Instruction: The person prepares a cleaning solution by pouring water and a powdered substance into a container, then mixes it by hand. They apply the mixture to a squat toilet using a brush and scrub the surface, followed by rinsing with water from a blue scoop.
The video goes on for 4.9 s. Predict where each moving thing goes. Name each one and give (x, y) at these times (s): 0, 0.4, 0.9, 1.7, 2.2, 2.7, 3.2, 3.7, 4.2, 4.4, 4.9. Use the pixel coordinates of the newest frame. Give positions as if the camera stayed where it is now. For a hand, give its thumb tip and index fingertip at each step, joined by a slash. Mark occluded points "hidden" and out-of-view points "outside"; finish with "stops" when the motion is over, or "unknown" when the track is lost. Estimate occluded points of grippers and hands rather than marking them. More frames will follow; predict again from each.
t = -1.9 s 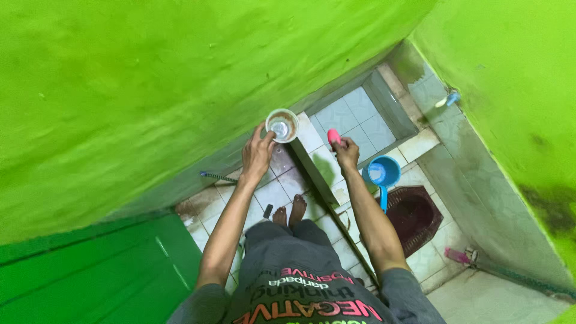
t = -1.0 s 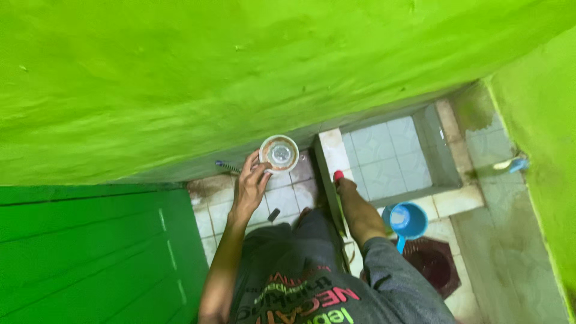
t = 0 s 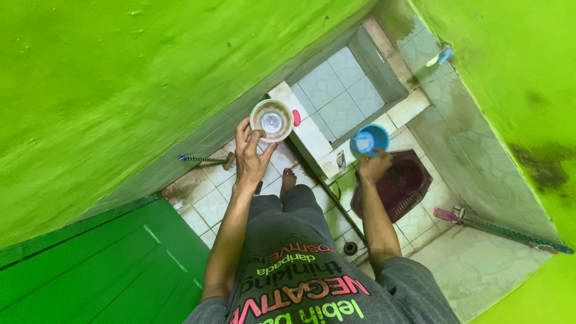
round clear plastic container: (271, 121) (260, 123) (260, 130) (274, 126) (315, 182) (351, 242) (358, 273) (388, 304) (393, 307) (393, 301) (391, 289)
blue water scoop: (371, 141) (371, 139) (347, 122) (362, 110) (373, 227) (431, 315) outside outside outside outside outside
left hand: (277, 143)/(266, 132) (276, 142)/(252, 136) (278, 148)/(230, 122) (286, 144)/(260, 109) (318, 198)/(316, 164) (345, 258)/(356, 228) (344, 279)/(370, 270) (379, 318)/(397, 291) outside/(400, 293) (388, 323)/(399, 287) (385, 309)/(397, 273)
right hand: (366, 149)/(373, 145) (358, 160)/(362, 162) (336, 140)/(341, 135) (370, 148)/(375, 155) (364, 237)/(375, 242) (400, 319)/(401, 322) outside outside outside outside outside

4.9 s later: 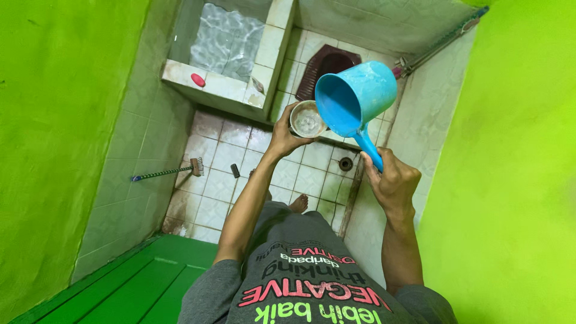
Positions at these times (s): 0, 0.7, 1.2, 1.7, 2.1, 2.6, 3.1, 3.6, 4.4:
round clear plastic container: (308, 120) (281, 111) (263, 102) (226, 97) (209, 94) (199, 74) (173, 57) (160, 51) (162, 57)
blue water scoop: (356, 99) (319, 84) (293, 68) (277, 64) (289, 70) (278, 55) (253, 50) (252, 51) (260, 52)
left hand: (316, 140)/(303, 104) (294, 130)/(276, 94) (275, 122)/(256, 85) (237, 116)/(215, 79) (220, 112)/(195, 76) (213, 92)/(183, 57) (194, 70)/(153, 44) (185, 62)/(141, 41) (187, 64)/(142, 47)
right hand: (364, 153)/(378, 152) (333, 144)/(347, 140) (312, 131)/(325, 127) (298, 112)/(300, 117) (303, 107)/(303, 113) (285, 77)/(281, 81) (261, 61)/(259, 66) (258, 61)/(260, 61) (264, 69)/(265, 50)

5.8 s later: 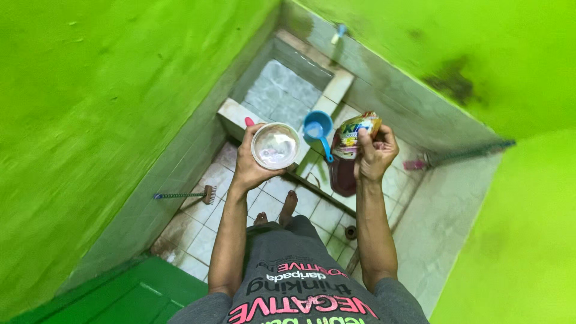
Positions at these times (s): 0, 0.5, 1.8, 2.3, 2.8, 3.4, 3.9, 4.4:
round clear plastic container: (275, 146) (315, 169) (328, 177) stops
colorful detergent pouch: (356, 135) (376, 158) (402, 181) (374, 174) (375, 178) (383, 184) (380, 185) (376, 185)
left hand: (289, 169)/(268, 127) (324, 196)/(312, 145) (336, 203)/(325, 153) (334, 201)/(323, 154) (338, 201)/(325, 153) (339, 204)/(327, 156) (338, 202)/(325, 154) (334, 203)/(324, 154)
right hand: (362, 130)/(375, 122) (400, 152)/(376, 138) (405, 184)/(408, 169) (372, 177)/(375, 163) (373, 185)/(380, 160) (380, 188)/(390, 167) (378, 191)/(385, 168) (374, 189)/(379, 167)

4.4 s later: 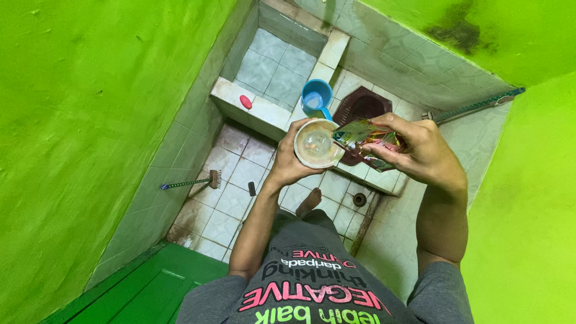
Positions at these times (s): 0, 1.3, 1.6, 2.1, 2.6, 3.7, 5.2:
colorful detergent pouch: (367, 143) (367, 153) (364, 152) (358, 150) (361, 142) (339, 144) (343, 152)
right hand: (366, 147)/(370, 124) (367, 154)/(366, 133) (359, 155)/(359, 132) (354, 151)/(356, 131) (357, 144)/(364, 124) (347, 146)/(343, 133) (347, 155)/(342, 142)

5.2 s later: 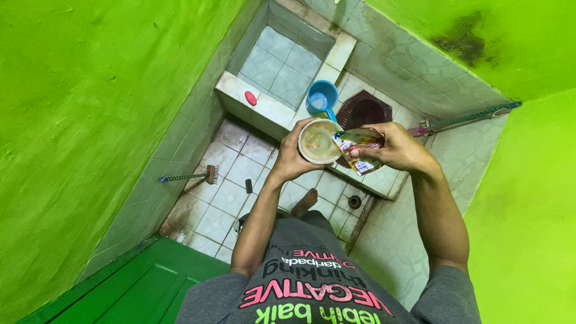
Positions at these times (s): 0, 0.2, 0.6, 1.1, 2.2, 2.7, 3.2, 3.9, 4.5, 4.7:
round clear plastic container: (321, 141) (324, 143) (324, 146) (287, 129) (214, 71) (215, 72) (223, 70) (264, 96) (311, 126) (317, 132)
colorful detergent pouch: (359, 148) (362, 151) (363, 153) (332, 127) (274, 84) (275, 104) stops
left hand: (330, 164)/(318, 120) (332, 167)/(320, 121) (334, 168)/(321, 123) (300, 150)/(279, 110) (239, 83)/(196, 56) (239, 83)/(197, 58) (246, 84)/(205, 52) (284, 113)/(251, 71) (326, 148)/(302, 101) (331, 153)/(309, 108)
right hand: (352, 155)/(346, 142) (354, 152)/(349, 140) (355, 153)/(350, 141) (336, 123)/(331, 118) (275, 79)/(275, 77) (277, 101)/(276, 100) (267, 71)/(276, 55) (286, 109)/(287, 104) (320, 130)/(305, 127) (343, 142)/(342, 145)

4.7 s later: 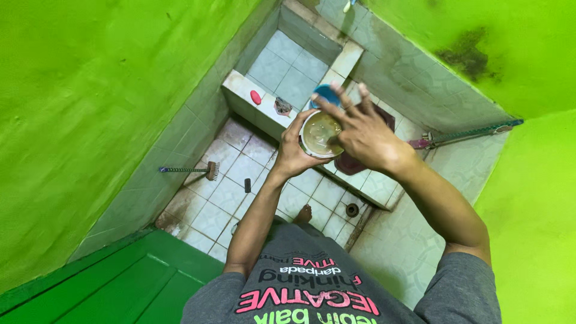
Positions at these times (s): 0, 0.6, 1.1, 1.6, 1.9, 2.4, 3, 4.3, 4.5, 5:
round clear plastic container: (322, 134) (344, 145) (371, 150) (377, 150) (373, 149) (370, 144) (371, 143) (376, 144) stops
left hand: (335, 156)/(316, 110) (354, 167)/(343, 122) (373, 174)/(370, 128) (379, 173)/(378, 128) (377, 171)/(374, 127) (373, 168)/(370, 122) (374, 166)/(371, 120) (379, 168)/(376, 121) stops
right hand: (347, 146)/(345, 149) (362, 159)/(346, 153) (386, 164)/(373, 157) (392, 163)/(381, 156) (389, 166)/(373, 154) (385, 158)/(382, 155) (386, 153)/(378, 145) (397, 153)/(382, 143) (406, 162)/(381, 152) (392, 156)/(382, 145)

